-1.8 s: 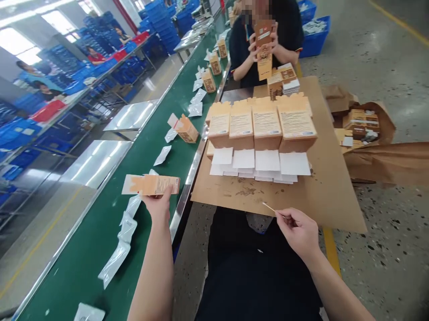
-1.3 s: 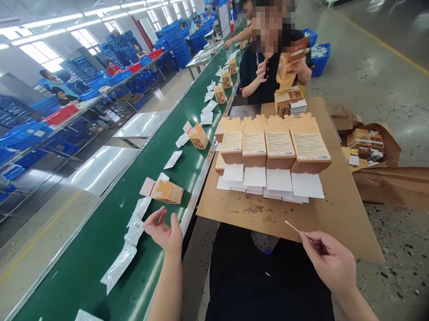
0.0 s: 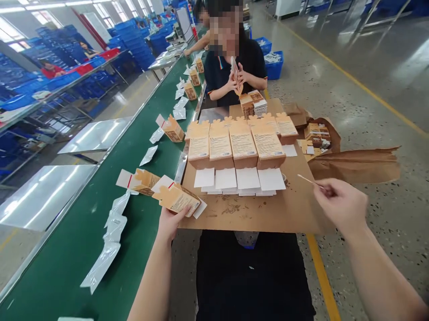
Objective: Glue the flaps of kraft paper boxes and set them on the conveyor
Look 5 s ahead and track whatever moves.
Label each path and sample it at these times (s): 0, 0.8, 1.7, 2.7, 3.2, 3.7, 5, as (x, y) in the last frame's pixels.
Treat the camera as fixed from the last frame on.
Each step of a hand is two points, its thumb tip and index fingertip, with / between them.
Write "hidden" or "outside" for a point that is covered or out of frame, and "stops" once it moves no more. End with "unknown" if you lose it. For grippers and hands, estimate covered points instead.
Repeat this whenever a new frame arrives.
thin glue swab: (308, 180) (212, 212) (249, 226) (306, 198) (282, 179) (314, 182) (235, 219)
kraft paper box: (178, 198) (183, 198) hidden (160, 156) stops
kraft paper box: (199, 145) (199, 145) (199, 145) (197, 146) (164, 186) (176, 202) (189, 203)
left hand: (191, 204)/(181, 195) (200, 206)/(187, 197) unknown
right hand: (312, 185)/(312, 192) (216, 216)/(217, 223) (253, 229)/(255, 239) (309, 201)/(307, 207) (283, 181)/(288, 185) (319, 187)/(319, 194) (240, 221)/(239, 231)

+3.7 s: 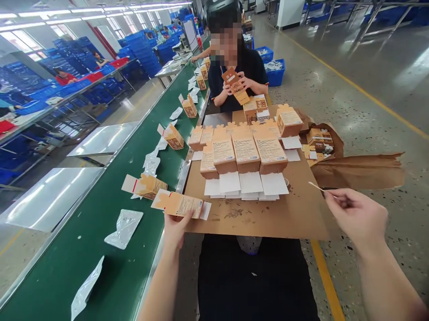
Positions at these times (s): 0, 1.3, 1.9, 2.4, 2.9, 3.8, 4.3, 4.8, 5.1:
thin glue swab: (317, 187) (237, 223) (252, 223) (278, 226) (308, 201) (259, 226) (220, 217) (239, 219) (241, 222)
kraft paper box: (180, 205) (193, 206) (138, 213) (170, 158) stops
kraft paper box: (208, 161) (208, 161) (208, 161) (208, 161) (190, 163) (196, 203) (197, 205) (204, 206) (209, 207)
left hand: (192, 207)/(178, 201) (204, 214)/(184, 205) (158, 210)/(130, 214) (170, 183)/(170, 184) (182, 169)/(186, 166) (204, 209)/(192, 200) (209, 211)/(199, 203) unknown
right hand: (322, 192)/(323, 199) (242, 226)/(242, 236) (258, 225)/(259, 235) (282, 231)/(284, 238) (312, 204)/(311, 212) (268, 229)/(266, 236) (225, 221)/(226, 229) (244, 222)/(243, 230) (246, 225)/(245, 235)

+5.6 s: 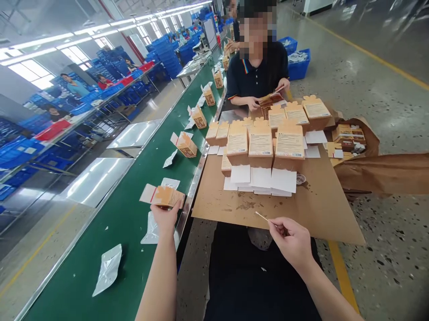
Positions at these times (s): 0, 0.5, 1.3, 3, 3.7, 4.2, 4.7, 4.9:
thin glue swab: (263, 217) (283, 218) (304, 183) (249, 216) (260, 225) (275, 227) (297, 225) (322, 208)
kraft paper box: (166, 196) (194, 144) stops
kraft paper box: (226, 163) (226, 163) (208, 178) (221, 193) (170, 202) (163, 191) stops
kraft paper box: (238, 143) (238, 143) (238, 143) (238, 143) (238, 143) (238, 143) (235, 143) (214, 146)
left hand: (179, 198)/(159, 198) (190, 195)/(175, 194) (204, 182)/(202, 178) (225, 206)/(205, 191) (187, 198)/(157, 196) (172, 210)/(151, 216) (230, 147)/(228, 151) (205, 155)/(210, 150)
right hand: (269, 220)/(268, 231) (290, 222)/(289, 232) (307, 186)/(307, 193) (254, 221)/(253, 232) (264, 227)/(266, 240) (281, 229)/(279, 240) (304, 232)/(299, 238) (329, 215)/(323, 219)

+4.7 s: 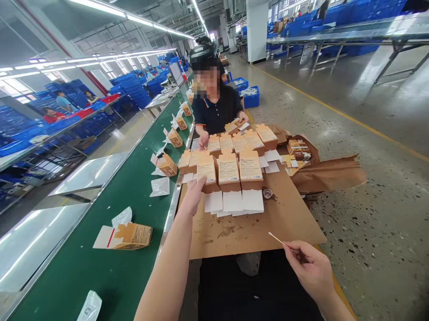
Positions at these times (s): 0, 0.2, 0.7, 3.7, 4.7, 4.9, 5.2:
thin glue swab: (277, 239) (292, 216) (271, 192) hidden (285, 193) (251, 240) (223, 246)
kraft paper box: (206, 171) (185, 179) (180, 223) (150, 205) stops
kraft paper box: hidden (211, 177) (211, 177) hidden (184, 224) (190, 220) (190, 220)
left hand: (205, 173)/(203, 177) (178, 187)/(185, 180) (188, 231)/(179, 220) unknown
right hand: (284, 244)/(282, 252) (298, 221)/(295, 226) (275, 193)/(276, 199) unknown

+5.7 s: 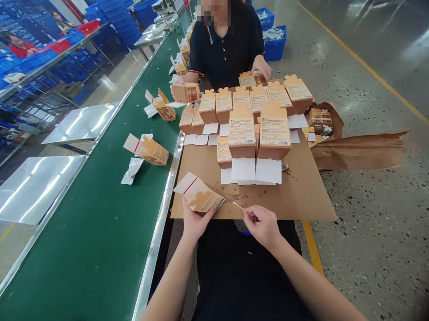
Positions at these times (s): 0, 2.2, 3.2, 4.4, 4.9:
thin glue swab: (240, 208) (312, 194) (280, 165) (228, 200) (246, 209)
kraft paper box: (200, 194) (160, 135) stops
kraft paper box: (223, 151) (214, 166) (201, 181) (202, 182) (209, 189)
left hand: (214, 204)/(196, 194) (213, 170)/(214, 172) (208, 189)/(197, 180) (211, 193)/(197, 180) (216, 201)/(196, 188)
right hand: (246, 211)/(244, 219) (312, 197)/(312, 201) (283, 166)/(283, 171) (232, 204)/(232, 213) (252, 213)/(252, 226)

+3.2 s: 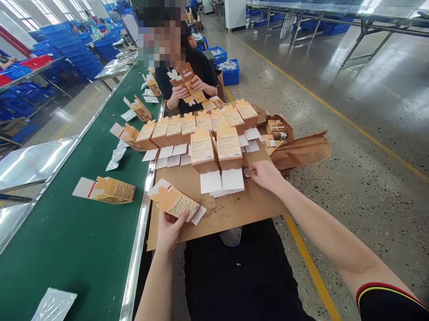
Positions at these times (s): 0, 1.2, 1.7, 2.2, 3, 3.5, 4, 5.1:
thin glue swab: (251, 171) (210, 215) (228, 220) (237, 222) (238, 220) (256, 215) (264, 203) (257, 174)
kraft paper box: (176, 202) (176, 203) (185, 208) (124, 226) (107, 222) (103, 202) stops
kraft paper box: (202, 150) (202, 150) (202, 150) (202, 150) (202, 150) (202, 150) (202, 150) (172, 207)
left hand: (187, 209)/(175, 202) (191, 212)/(176, 202) (199, 219)/(175, 210) (154, 220)/(123, 224) (137, 222)/(103, 227) (143, 190)/(137, 186) (179, 154)/(187, 157) (179, 215)/(176, 206)
right hand: (254, 172)/(254, 176) (215, 218)/(217, 227) (234, 223)/(236, 235) (244, 220)/(242, 226) (245, 216)/(243, 221) (264, 215)/(262, 221) (272, 204)/(268, 209) (266, 175)/(263, 180)

